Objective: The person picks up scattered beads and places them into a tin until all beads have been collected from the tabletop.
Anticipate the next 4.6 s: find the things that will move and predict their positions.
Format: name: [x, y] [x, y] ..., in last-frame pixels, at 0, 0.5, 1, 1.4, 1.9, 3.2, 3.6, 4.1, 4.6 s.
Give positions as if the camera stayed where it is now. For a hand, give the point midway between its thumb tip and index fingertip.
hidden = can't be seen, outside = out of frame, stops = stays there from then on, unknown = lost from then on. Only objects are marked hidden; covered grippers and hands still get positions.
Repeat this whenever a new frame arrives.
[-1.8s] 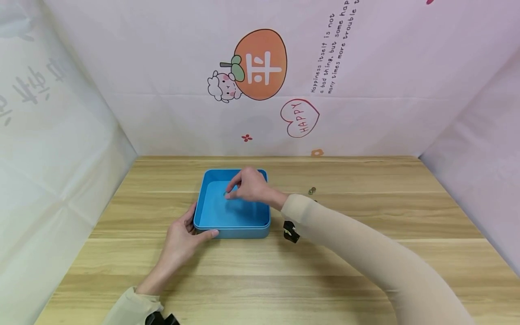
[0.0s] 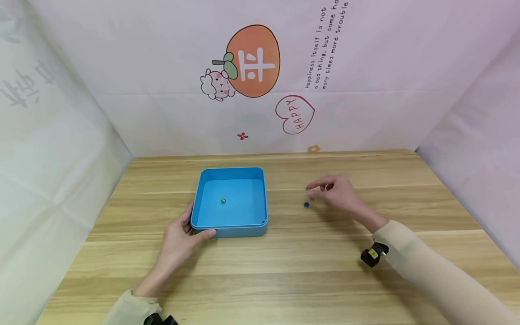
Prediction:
brown glass bead: [312, 199] [312, 199] [312, 199] [312, 198] [312, 198] [311, 194] [304, 186] [281, 177] [249, 175]
right hand: [313, 190] [322, 192] [320, 198] [318, 199] [317, 199] [317, 196] [310, 189] [287, 179] [255, 177]

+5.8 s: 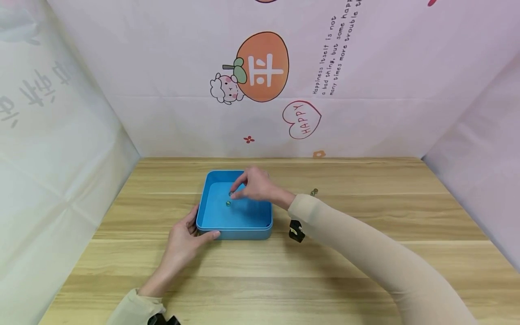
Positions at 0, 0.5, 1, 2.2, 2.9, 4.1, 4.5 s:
brown glass bead: [230, 194] [233, 195] [246, 209] [246, 209] [246, 209] hidden hidden
right hand: [236, 194] [238, 195] [246, 187] [318, 196] [318, 209] stops

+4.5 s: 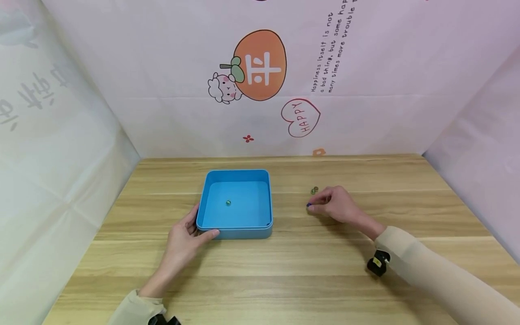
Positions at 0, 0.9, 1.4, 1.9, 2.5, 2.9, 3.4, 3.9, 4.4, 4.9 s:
dark blue glass bead: [309, 205] [304, 194] [286, 187] [258, 183] [239, 190] [235, 194] [234, 196] [245, 207] stops
right hand: [314, 207] [309, 196] [291, 189] [263, 185] [245, 190] [241, 195] [240, 197] [243, 192] [260, 192] [278, 194]

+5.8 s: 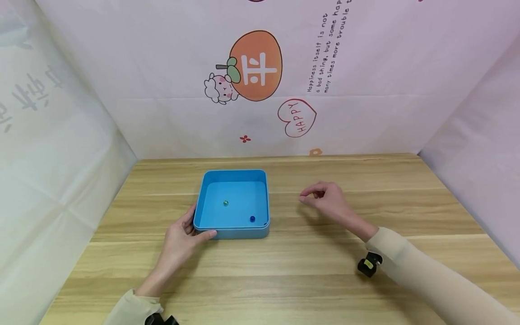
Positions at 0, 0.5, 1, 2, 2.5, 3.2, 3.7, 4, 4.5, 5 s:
brown glass bead: [313, 188] [313, 188] [313, 188] [313, 188] [312, 188] [312, 188] [315, 188] [318, 187] [309, 181] [287, 174]
right hand: [305, 198] [320, 193] [322, 188] [320, 189] [319, 189] [319, 189] [322, 190] [324, 189] [316, 183] [293, 176]

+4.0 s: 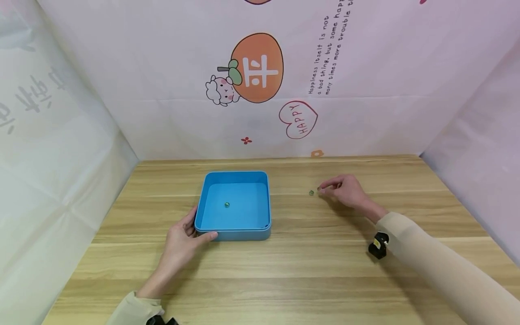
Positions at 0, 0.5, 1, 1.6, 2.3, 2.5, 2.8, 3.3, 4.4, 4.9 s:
brown glass bead: [319, 189] [310, 183] [288, 176] [258, 179] [237, 191] [235, 195] [232, 198] [240, 206] stops
right hand: [326, 190] [318, 185] [295, 178] [263, 180] [244, 191] [242, 194] [240, 196] [254, 187] [316, 191] [320, 192]

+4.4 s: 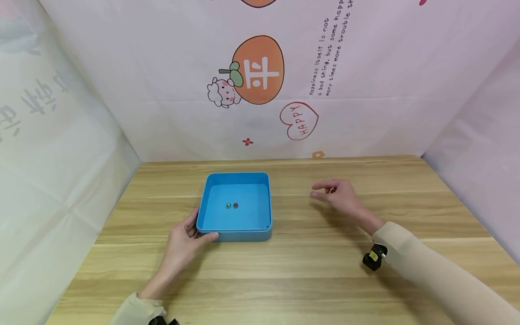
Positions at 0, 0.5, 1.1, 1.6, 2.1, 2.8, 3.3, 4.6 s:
green glass bead: [312, 193] [312, 193] [312, 193] [312, 193] [311, 193] [306, 191] [293, 186] [239, 194]
right hand: [317, 191] [321, 193] [320, 193] [319, 194] [318, 194] [313, 191] [299, 188] [244, 196]

